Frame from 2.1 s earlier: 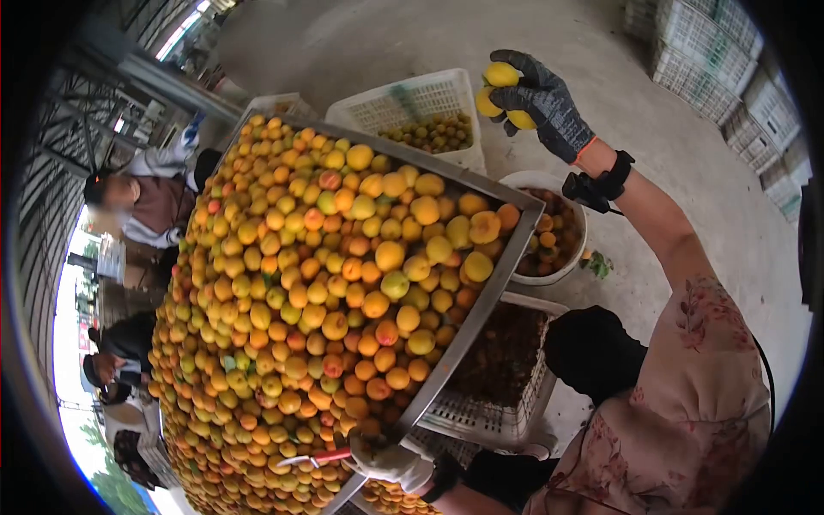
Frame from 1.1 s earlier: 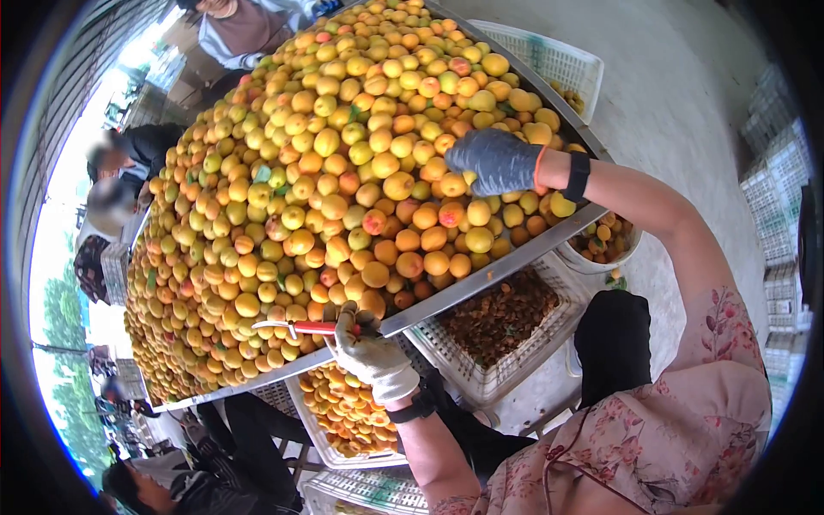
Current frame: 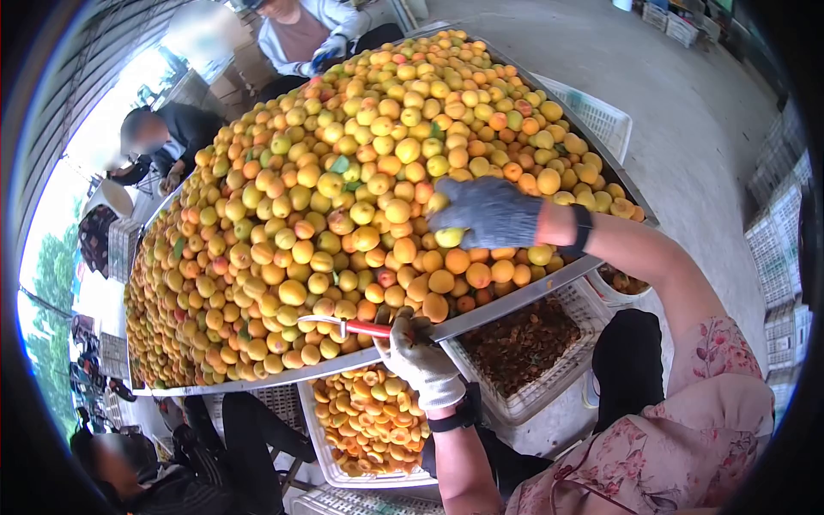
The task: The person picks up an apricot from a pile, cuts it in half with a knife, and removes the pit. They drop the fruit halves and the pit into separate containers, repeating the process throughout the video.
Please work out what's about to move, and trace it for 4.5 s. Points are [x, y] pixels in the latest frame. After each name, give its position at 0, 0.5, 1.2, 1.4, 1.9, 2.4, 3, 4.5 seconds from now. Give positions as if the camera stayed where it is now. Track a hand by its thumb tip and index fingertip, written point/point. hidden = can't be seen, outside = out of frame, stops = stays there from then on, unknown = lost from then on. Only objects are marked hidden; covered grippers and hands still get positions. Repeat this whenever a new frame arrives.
red-handled curved knife: [358, 327] [384, 305] [405, 296] [404, 306] [389, 324] [384, 319] [364, 318] [369, 313]
handful of yellow-green apricots: hidden hidden hidden [444, 161] [507, 139] [574, 119] hidden hidden
left hand: [406, 318]/[397, 310] [434, 302]/[431, 296] [451, 300]/[437, 290] [453, 311]/[435, 299] [442, 327]/[439, 316] [433, 313]/[419, 304] [409, 315]/[398, 308] [417, 309]/[396, 304]
right hand: [465, 234]/[444, 223] [586, 79]/[585, 55] [476, 210]/[465, 178] [451, 164]/[445, 138] [428, 173]/[421, 143] [568, 135]/[568, 101] [401, 160]/[401, 156] [624, 82]/[633, 87]

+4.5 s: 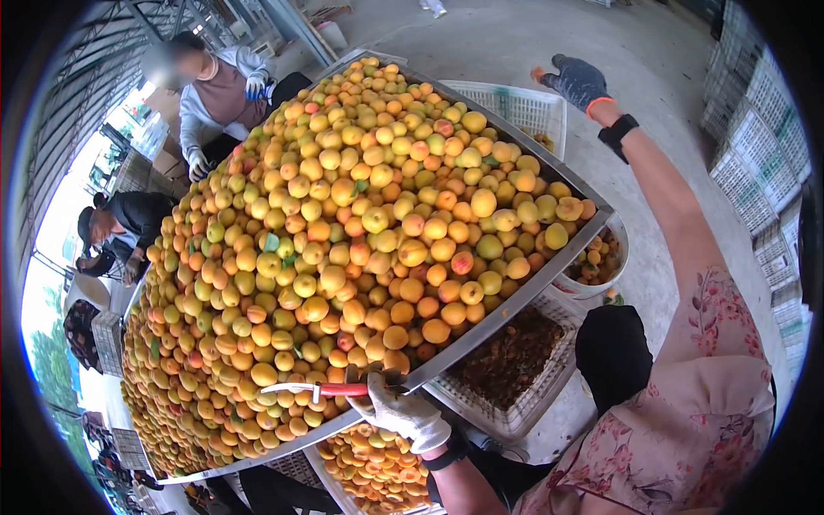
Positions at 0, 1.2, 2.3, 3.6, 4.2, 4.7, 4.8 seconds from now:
red-handled curved knife: [330, 389] [344, 369] [372, 389] [386, 359] [387, 370] [376, 413] [375, 419]
left hand: [373, 377]/[354, 373] [400, 358]/[395, 351] [427, 379]/[421, 370] [436, 354]/[428, 349] [435, 366]/[429, 358] [424, 403]/[405, 390] [423, 410]/[403, 397]
right hand: [542, 72]/[554, 74] [467, 104]/[459, 92] [463, 168]/[460, 158] [480, 103]/[483, 85] [493, 251]/[479, 241] [495, 247]/[479, 239] [495, 258]/[479, 245]

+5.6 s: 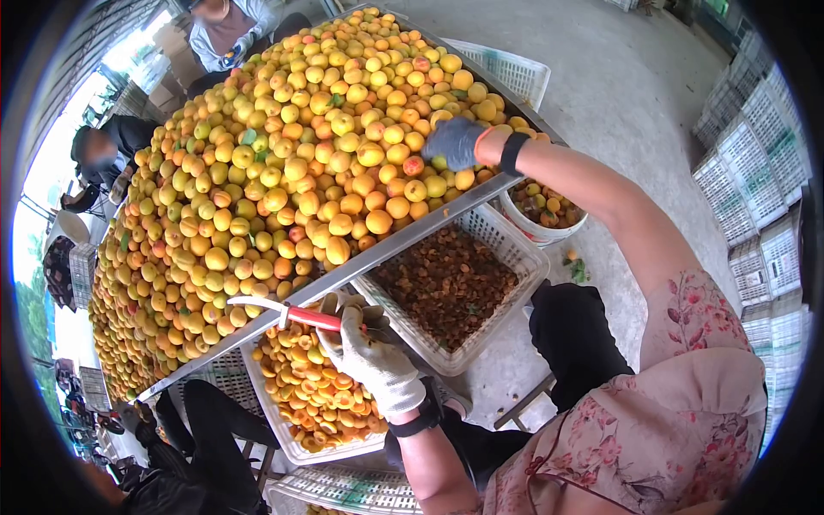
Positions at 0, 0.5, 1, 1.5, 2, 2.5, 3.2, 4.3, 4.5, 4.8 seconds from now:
red-handled curved knife: [299, 314] [300, 324] [316, 303] [333, 269] [415, 214] [418, 275] [387, 311] [398, 296] [395, 289] [424, 275]
yellow-green apricot: [439, 161] [440, 154] [368, 196] hidden hidden hidden hidden hidden hidden hidden
orange apricot: [337, 250] [337, 250] [337, 250] [336, 248] [335, 247] [358, 267] [352, 297] [366, 285] [363, 283] [355, 287]
left hand: [350, 312]/[337, 296] [359, 324]/[355, 310] [364, 309]/[358, 296] [378, 286]/[375, 278] [344, 241]/[322, 243] [349, 278]/[340, 252] [345, 312]/[340, 296] [350, 297]/[365, 274] [335, 296]/[355, 269] [342, 299]/[350, 275]
right hand: [447, 152]/[428, 152] [452, 153]/[430, 144] [378, 202]/[357, 185] [348, 229]/[347, 210] [421, 220]/[409, 212] [428, 288]/[414, 272] [400, 320]/[392, 311] [401, 302]/[395, 295] [407, 309]/[401, 298] [424, 288]/[418, 281]

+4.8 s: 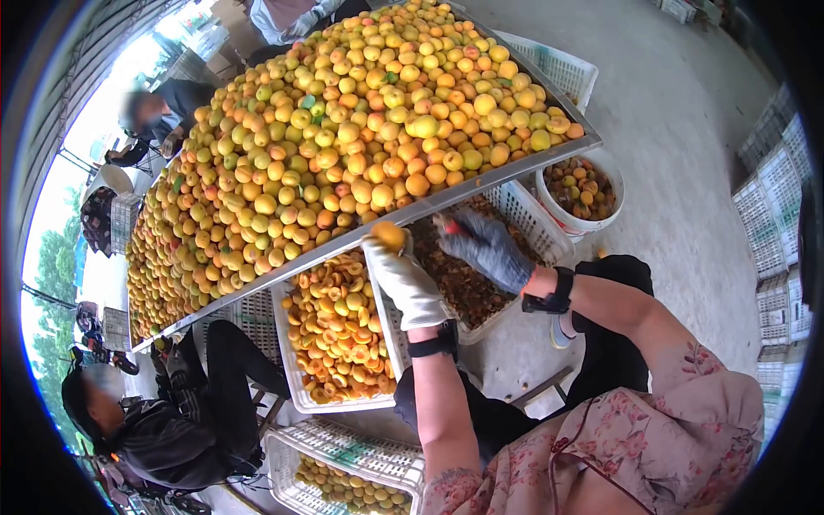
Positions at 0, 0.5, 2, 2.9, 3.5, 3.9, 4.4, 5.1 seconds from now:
red-handled curved knife: [447, 225] [438, 211] [408, 214] [450, 167] [486, 155] [470, 156] [490, 151] [469, 154]
orange apricot: [388, 237] hidden [394, 278] [427, 260] [447, 242] hidden hidden hidden
left hand: [373, 240]/[384, 223] [422, 235]/[431, 229] [380, 266]/[388, 259] [395, 245]/[412, 230] [412, 224]/[429, 225] [431, 225]/[434, 214] [437, 212]/[454, 224] [353, 250]/[365, 259]
right hand: [444, 236]/[442, 232] [425, 220]/[439, 225] [397, 216]/[398, 226] [441, 165]/[439, 182] [473, 151]/[470, 167] [468, 158]/[462, 158] [480, 145]/[479, 164] [457, 158]/[453, 158]

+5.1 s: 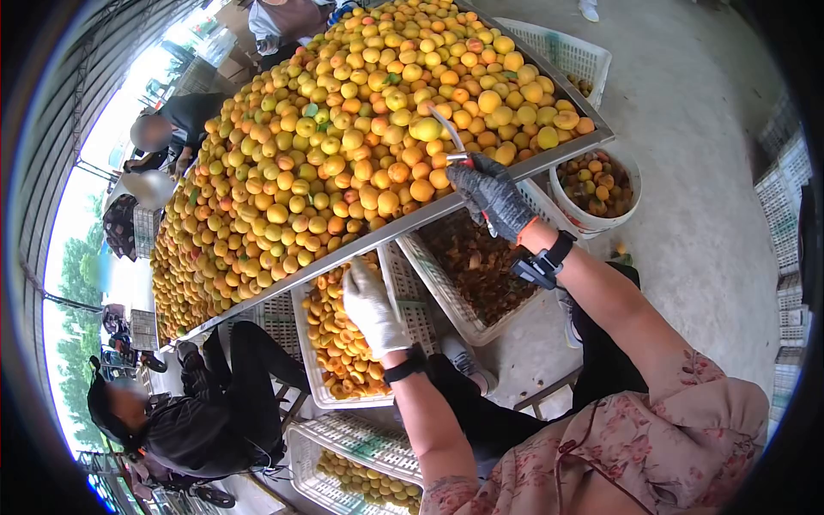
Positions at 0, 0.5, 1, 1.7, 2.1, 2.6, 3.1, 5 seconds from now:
red-handled curved knife: [465, 162] [474, 168] [478, 170] [443, 241] [433, 242] [437, 240] [435, 233] [437, 215]
orange apricot: hidden hidden [358, 164] [398, 222] [405, 223] [410, 223] [411, 221] [425, 254]
left hand: [356, 261]/[370, 268] [344, 183]/[341, 182] [372, 168]/[356, 161] [389, 232]/[386, 209] [399, 226]/[401, 211] [388, 231]/[407, 215] [406, 223]/[409, 206] [388, 244]/[424, 239]
right hand: [452, 168]/[449, 167] [473, 172]/[466, 173] [484, 173]/[473, 172] [453, 250]/[446, 240] [442, 245]/[435, 247] [443, 247]/[443, 238] [441, 241]/[438, 242] [432, 233]/[427, 224]

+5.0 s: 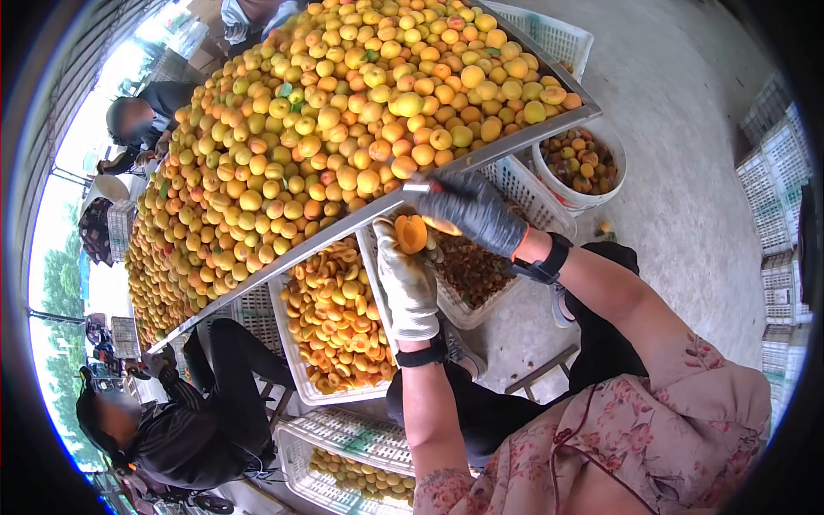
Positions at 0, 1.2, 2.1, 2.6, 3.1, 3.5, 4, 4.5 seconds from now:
red-handled curved knife: [427, 188] [413, 209] [415, 207] [428, 190] [435, 186] [430, 198] [434, 193] [492, 124]
orange apricot: [415, 232] [429, 245] [428, 246] [438, 232] [416, 227] [414, 237] [438, 237] [448, 228]
left hand: [373, 223]/[412, 216] [409, 245]/[403, 238] [445, 257]/[408, 234] [422, 242]/[417, 224] [418, 239]/[402, 222] [431, 249]/[413, 220] [413, 233]/[430, 217] [420, 212]/[452, 205]
right hand: [423, 207]/[417, 198] [421, 214]/[401, 219] [413, 218]/[405, 215] [421, 206]/[413, 202] [418, 208]/[432, 203] [420, 228]/[422, 226] [430, 223]/[428, 212] [475, 130]/[478, 153]

